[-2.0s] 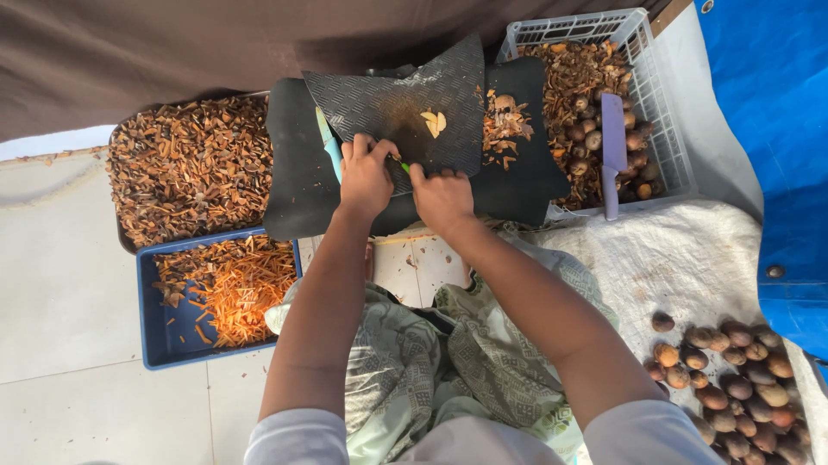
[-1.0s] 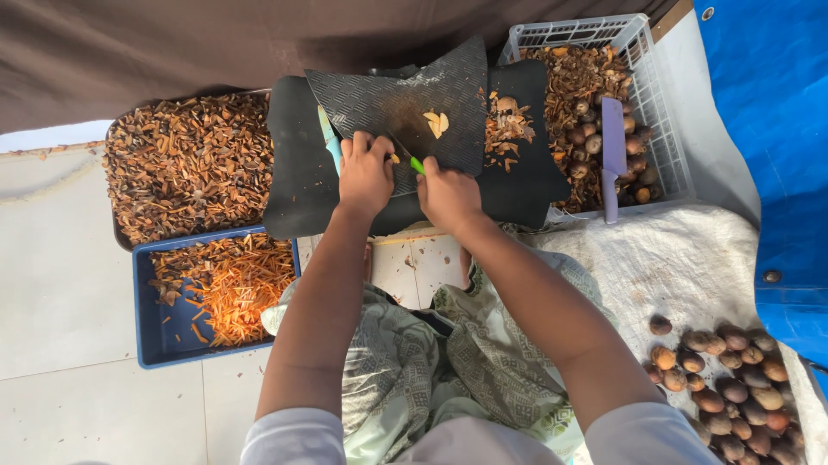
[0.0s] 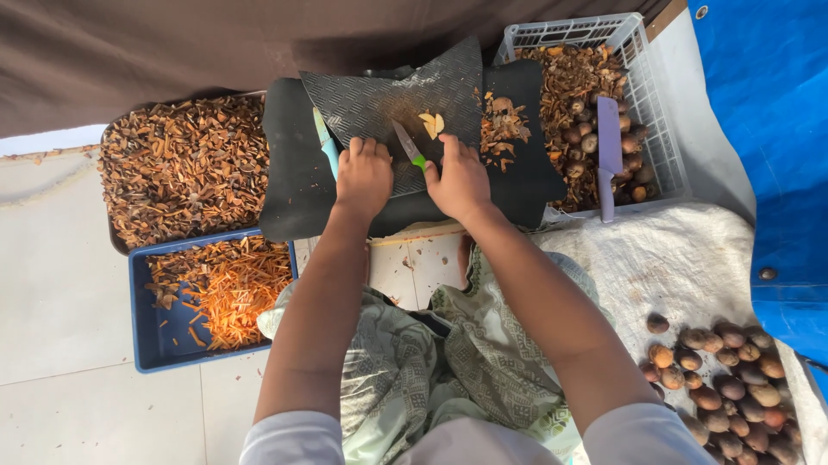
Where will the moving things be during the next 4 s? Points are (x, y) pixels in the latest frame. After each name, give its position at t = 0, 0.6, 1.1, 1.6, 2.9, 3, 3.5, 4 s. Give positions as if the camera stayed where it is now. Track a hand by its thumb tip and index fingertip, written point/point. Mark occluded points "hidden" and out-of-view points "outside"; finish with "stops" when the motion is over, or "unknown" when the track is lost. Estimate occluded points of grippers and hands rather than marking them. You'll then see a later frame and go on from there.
pale nut piece: (310, 213) (218, 272) hidden hidden hidden hidden hidden hidden
pale nut piece: (427, 119) (427, 119) (427, 119) (427, 119) (428, 119) (416, 121) (391, 152) (391, 154)
left hand: (388, 160)/(379, 159) (225, 266)/(227, 267) (266, 195)/(263, 218) (412, 143)/(413, 133) (420, 127)/(422, 118) (405, 131)/(404, 116) (386, 162)/(389, 149) (386, 163)/(387, 154)
right hand: (430, 166)/(443, 142) (443, 158)/(459, 130) (441, 155)/(457, 128) (450, 149)/(465, 123) (447, 155)/(460, 129) (443, 160)/(454, 138) (426, 189)/(428, 170) (421, 183)/(424, 160)

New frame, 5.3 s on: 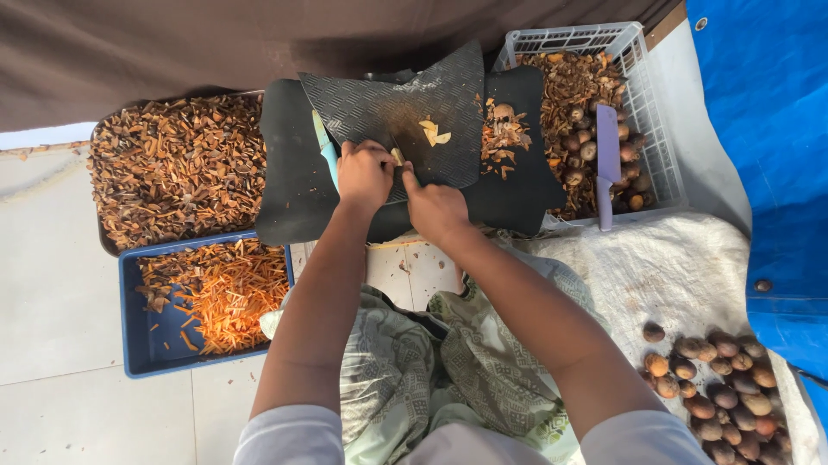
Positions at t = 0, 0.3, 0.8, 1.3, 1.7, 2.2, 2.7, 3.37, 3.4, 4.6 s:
left hand: (391, 166)/(394, 164) (391, 165)/(395, 162) (393, 165)/(392, 162) (391, 166)/(393, 163) (390, 165)/(393, 162) (388, 166)/(394, 163) (390, 165)/(393, 162) (383, 160)/(382, 149) stops

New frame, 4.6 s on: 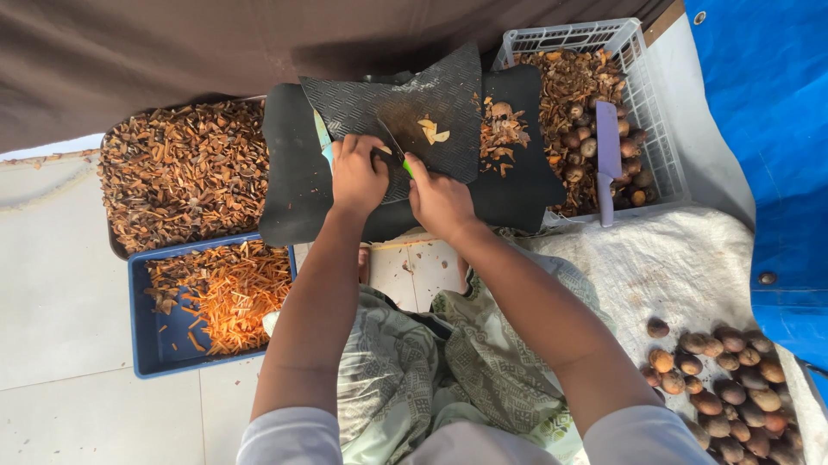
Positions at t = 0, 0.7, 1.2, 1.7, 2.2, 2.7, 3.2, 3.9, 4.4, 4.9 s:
green-handled paring knife: (404, 160) (416, 152) (424, 151) stops
left hand: (376, 163)/(381, 150) (376, 160)/(378, 135) (388, 160)/(391, 160) (390, 163)/(390, 159) (390, 160)/(384, 157) (393, 161)/(388, 160) (395, 159)/(385, 155) (222, 292)/(219, 276) (357, 160)/(358, 149) (418, 134)/(426, 127)
right hand: (416, 187)/(409, 156) (427, 177)/(425, 151) (428, 175)/(435, 143) (436, 166)/(446, 136) (444, 161)/(455, 131) (443, 160)/(454, 130) (445, 162)/(454, 131) (446, 156)/(456, 126) stops

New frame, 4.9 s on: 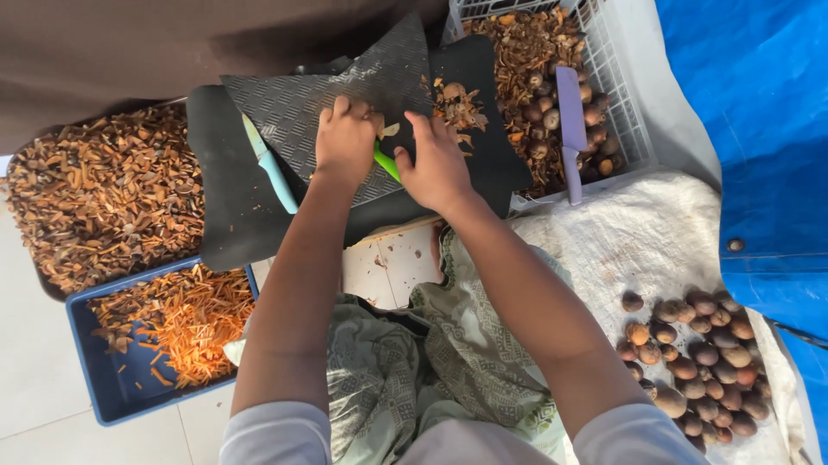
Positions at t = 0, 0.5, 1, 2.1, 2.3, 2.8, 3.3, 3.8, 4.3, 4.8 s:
green-handled paring knife: (378, 154) (378, 154) (376, 149) (362, 166) stops
pale nut piece: (376, 120) hidden hidden (345, 154) (347, 155) (351, 157) (349, 156) (349, 155) (347, 158) (344, 161)
left hand: (368, 131)/(375, 123) (380, 133)/(376, 124) (342, 134)/(338, 138) (339, 178)/(347, 165) stops
right hand: (402, 153)/(409, 117) (399, 155)/(404, 119) (392, 177)/(395, 148) (381, 186)/(367, 155) (381, 188)/(368, 159) (377, 196)/(366, 160) (379, 193)/(367, 158) (378, 192)/(366, 154) (378, 191)/(363, 157) (379, 194)/(361, 160)

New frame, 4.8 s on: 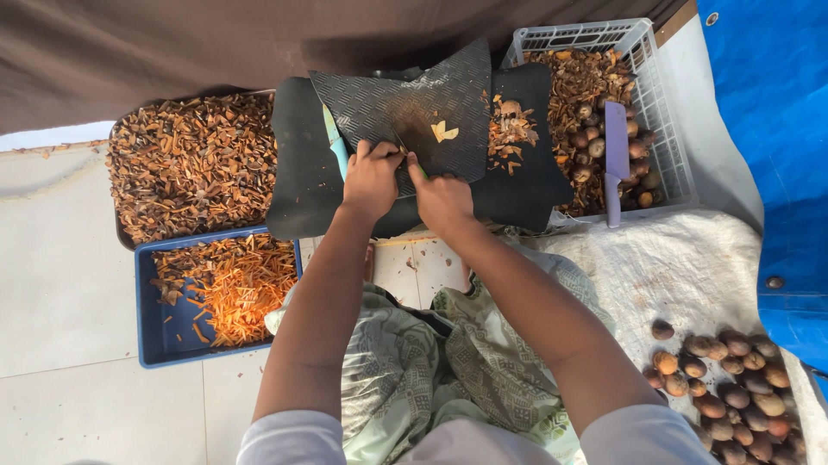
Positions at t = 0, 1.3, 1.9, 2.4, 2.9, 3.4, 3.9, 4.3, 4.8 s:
pale nut piece: (400, 154) (398, 151) (400, 159) (359, 150) (308, 139) hidden hidden hidden hidden
pale nut piece: (439, 130) (439, 130) (439, 130) (439, 130) (439, 130) (439, 130) (439, 130) (434, 123) (428, 114)
left hand: (389, 174)/(402, 160) (390, 164)/(386, 153) (392, 161)/(395, 156) (389, 159)/(386, 156) (311, 145)/(311, 147) (212, 298)/(198, 284) (373, 143)/(379, 135) (446, 137)/(444, 133) (424, 119)/(421, 120)
right hand: (424, 191)/(413, 158) (427, 176)/(423, 157) (430, 177)/(428, 154) (438, 163)/(444, 139) (451, 155)/(456, 134) (456, 150)/(463, 129) (464, 147)/(472, 127) (465, 143)/(472, 122) (453, 155)/(459, 134)

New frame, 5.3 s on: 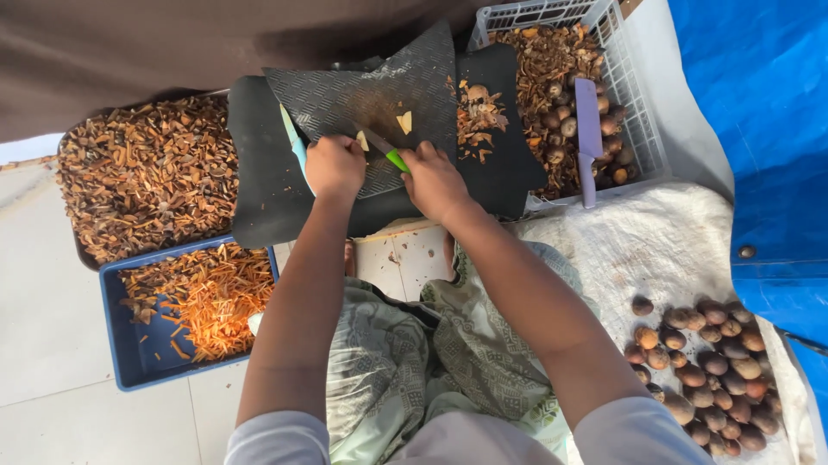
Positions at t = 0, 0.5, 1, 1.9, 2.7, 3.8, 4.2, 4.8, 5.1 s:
right hand: (407, 177)/(401, 156) (399, 174)/(395, 147) (395, 185)/(389, 157) (396, 175)/(384, 151) (396, 176)/(387, 155) (402, 170)/(402, 141) (410, 158)/(414, 131) (423, 148)/(429, 122) (422, 146)/(428, 120)

